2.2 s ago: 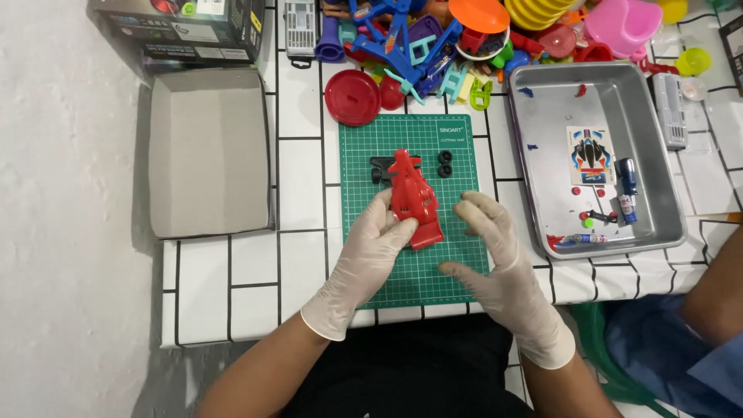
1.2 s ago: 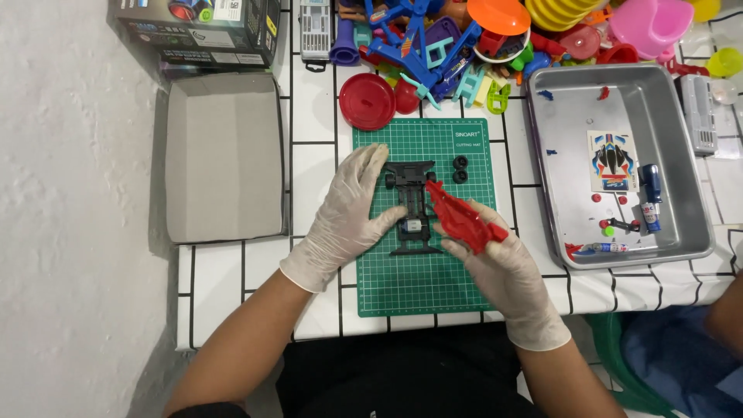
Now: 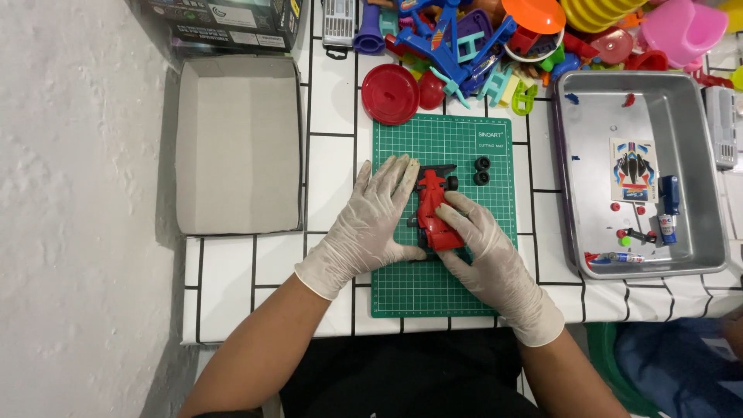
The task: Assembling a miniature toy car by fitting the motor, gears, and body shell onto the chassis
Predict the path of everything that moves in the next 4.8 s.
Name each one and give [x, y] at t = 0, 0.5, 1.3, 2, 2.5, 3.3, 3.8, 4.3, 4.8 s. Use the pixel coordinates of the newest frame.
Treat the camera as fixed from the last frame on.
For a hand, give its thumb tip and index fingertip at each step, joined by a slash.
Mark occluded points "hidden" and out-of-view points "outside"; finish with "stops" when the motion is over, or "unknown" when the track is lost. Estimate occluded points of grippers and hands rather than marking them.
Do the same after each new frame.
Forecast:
red car body shell: [437, 211] [436, 211] [434, 211] [451, 223] [442, 219] [415, 193] [431, 208] [447, 224] [487, 185]
black car chassis: [423, 211] [422, 211] [429, 212] [452, 219] [443, 213] [418, 203] [437, 219] [453, 219] [436, 206]
left hand: [428, 261]/[418, 162] [427, 260]/[418, 162] [426, 259]/[433, 172] [430, 230]/[394, 142] [454, 236]/[448, 184] [427, 180]/[419, 175] [438, 195]/[433, 192] [479, 228]/[461, 184] [454, 204]/[444, 175]
right hand: [439, 249]/[434, 206] [434, 248]/[433, 205] [452, 224]/[462, 201] [443, 245]/[458, 213] [431, 243]/[451, 213] [452, 263]/[473, 198] [457, 272]/[469, 231] [475, 295]/[497, 250] [509, 226]/[509, 203]

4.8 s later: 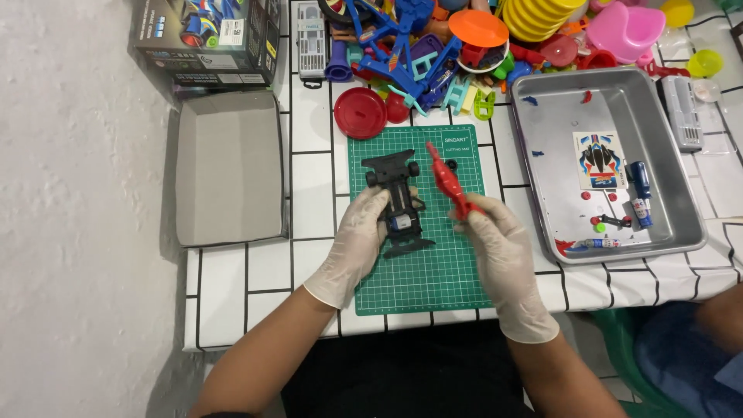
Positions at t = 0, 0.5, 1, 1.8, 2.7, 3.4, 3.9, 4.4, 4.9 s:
red car body shell: [449, 183] [445, 216] stops
black car chassis: [398, 203] [409, 180] [398, 180] [401, 172] [394, 170] stops
small silver and blue motor: [401, 222] [408, 201] [398, 201] stops
colorful sticker sheet: [599, 160] [599, 160] [599, 160] [599, 160] [599, 160] [590, 159] [560, 118] [547, 130] [547, 130]
blue and white battery: [596, 244] [596, 244] [596, 244] [596, 244] [596, 244] [596, 244] [596, 244] [596, 232] [597, 220]
left hand: [414, 200]/[407, 177] [414, 175]/[412, 149] [408, 202]/[401, 155] [408, 193]/[397, 162] [401, 195]/[392, 162] [404, 196]/[396, 166] [406, 197]/[397, 164] [402, 199]/[392, 167] [400, 196]/[390, 168]
right hand: [467, 216]/[467, 196] [444, 249]/[458, 220] [486, 241]/[491, 242] [655, 237]/[641, 235] [688, 210]/[664, 208] [612, 184]/[622, 187] [638, 132]/[625, 133] [569, 198]/[567, 192] [596, 221]/[595, 213]

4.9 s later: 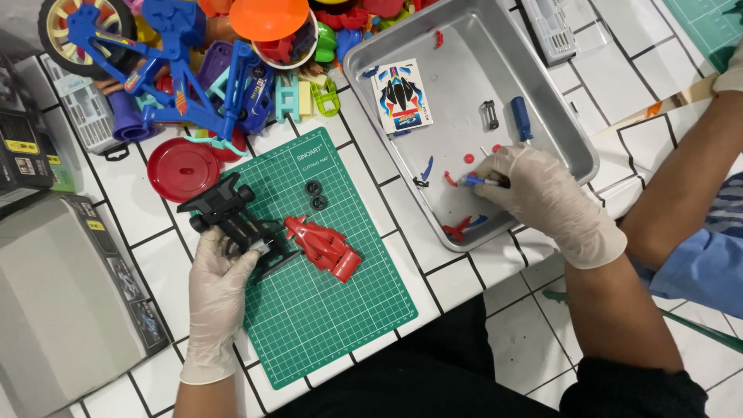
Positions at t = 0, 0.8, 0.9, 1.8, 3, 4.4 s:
black car chassis: [238, 225] [235, 223] [235, 223] [236, 224] [231, 255] [227, 312]
small silver and blue motor: [258, 248] [256, 248] [257, 248] [258, 248] [260, 279] [251, 336]
blue and white battery: [483, 180] [463, 147] stops
left hand: [257, 251]/[237, 220] [256, 250]/[236, 217] [256, 250]/[236, 217] [255, 250]/[237, 219] [262, 282]/[226, 242] [256, 342]/[211, 298]
right hand: [479, 187]/[476, 177] [484, 222]/[467, 191] [469, 223]/[466, 204] [518, 129]/[514, 122] [322, 283]/[316, 266] [280, 309]/[272, 304]

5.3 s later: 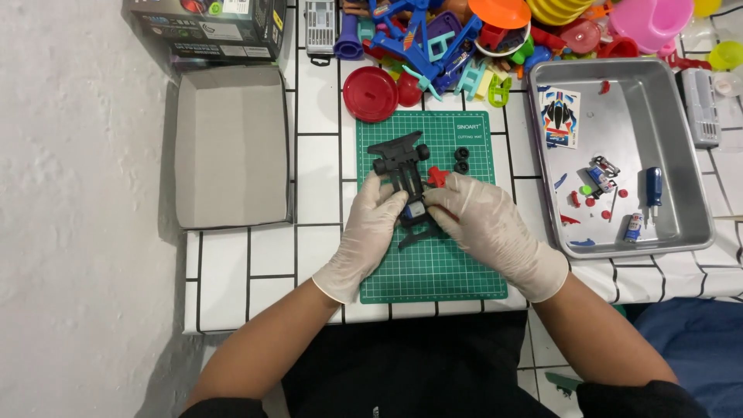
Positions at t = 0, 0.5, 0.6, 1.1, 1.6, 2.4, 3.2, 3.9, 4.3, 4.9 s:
black car chassis: [407, 188] [412, 191] [411, 190] [406, 186] [405, 187] [393, 184] [391, 163] [391, 170] stops
small silver and blue motor: [414, 209] [410, 211] [408, 211] [407, 204] [408, 205] [415, 194] [430, 211] [407, 201] [430, 217] [450, 221]
left hand: [412, 190]/[398, 161] [410, 188]/[408, 172] [409, 186]/[408, 171] [403, 181]/[397, 168] [402, 183]/[398, 172] [389, 179]/[387, 169] [416, 200]/[413, 173] [418, 210]/[416, 187] [440, 226]/[443, 193] [454, 227]/[462, 190]
right hand: [433, 210]/[429, 202] [425, 218]/[427, 212] [423, 217]/[425, 210] [423, 206]/[422, 205] [415, 212]/[408, 197] [418, 203]/[409, 186] [429, 223]/[429, 212] [435, 231]/[429, 205] [463, 229]/[460, 203] [447, 231]/[446, 213]

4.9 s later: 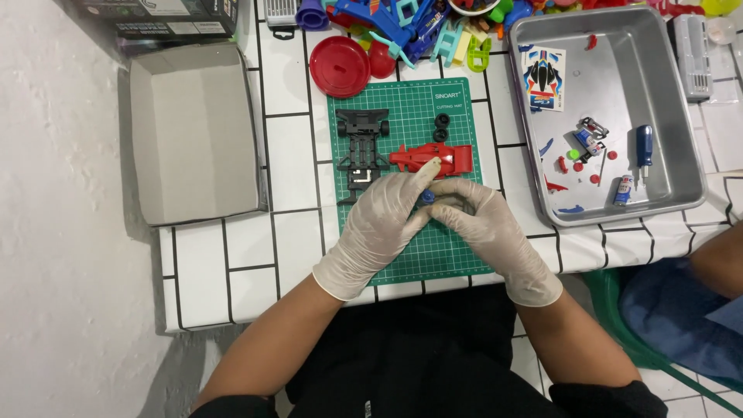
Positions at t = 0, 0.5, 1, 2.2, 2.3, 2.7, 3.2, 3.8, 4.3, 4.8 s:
small silver and blue motor: [427, 197] [427, 193] [424, 199] [420, 204] [420, 204] [421, 203] [420, 191] [421, 221] [409, 228] [427, 180]
left hand: [432, 204]/[435, 164] [424, 204]/[419, 187] [424, 206]/[415, 195] [426, 211]/[421, 196] [427, 212]/[419, 197] [425, 214]/[417, 201] [433, 202]/[425, 182] [437, 232]/[437, 209] [426, 245]/[423, 213] [358, 218]/[332, 158]
right hand: [424, 208]/[423, 189] [417, 204]/[419, 184] [419, 191]/[419, 188] [418, 202]/[417, 198] [420, 204]/[420, 204] [418, 200]/[416, 202] [469, 171]/[442, 169] [426, 237]/[436, 220] [422, 226]/[422, 207] [436, 181]/[416, 174]

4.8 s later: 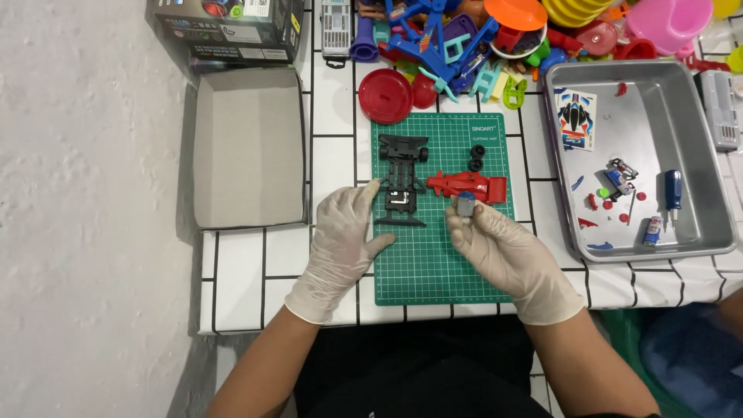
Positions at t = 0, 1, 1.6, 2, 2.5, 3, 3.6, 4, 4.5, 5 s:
black car chassis: [402, 180] [402, 180] [404, 180] [406, 179] [406, 180] [406, 179] [408, 179] [438, 183] [449, 146] [439, 146]
small silver and blue motor: [466, 206] [407, 197] [407, 198] [407, 197] [406, 198] [408, 198] [406, 198] [432, 211] [447, 176] [439, 175]
left hand: [394, 237]/[376, 179] [400, 229]/[387, 195] [405, 230]/[395, 183] [405, 231]/[398, 182] [404, 231]/[397, 181] [404, 231]/[396, 180] [406, 231]/[395, 179] [426, 241]/[416, 197] [454, 182]/[443, 159] [450, 180]/[441, 160]
right hand: [475, 208]/[454, 199] [410, 209]/[403, 192] [411, 206]/[407, 192] [412, 205]/[405, 191] [411, 203]/[406, 195] [411, 204]/[408, 196] [416, 198]/[411, 187] [433, 224]/[437, 186] [446, 193]/[481, 141] [433, 195]/[441, 158]

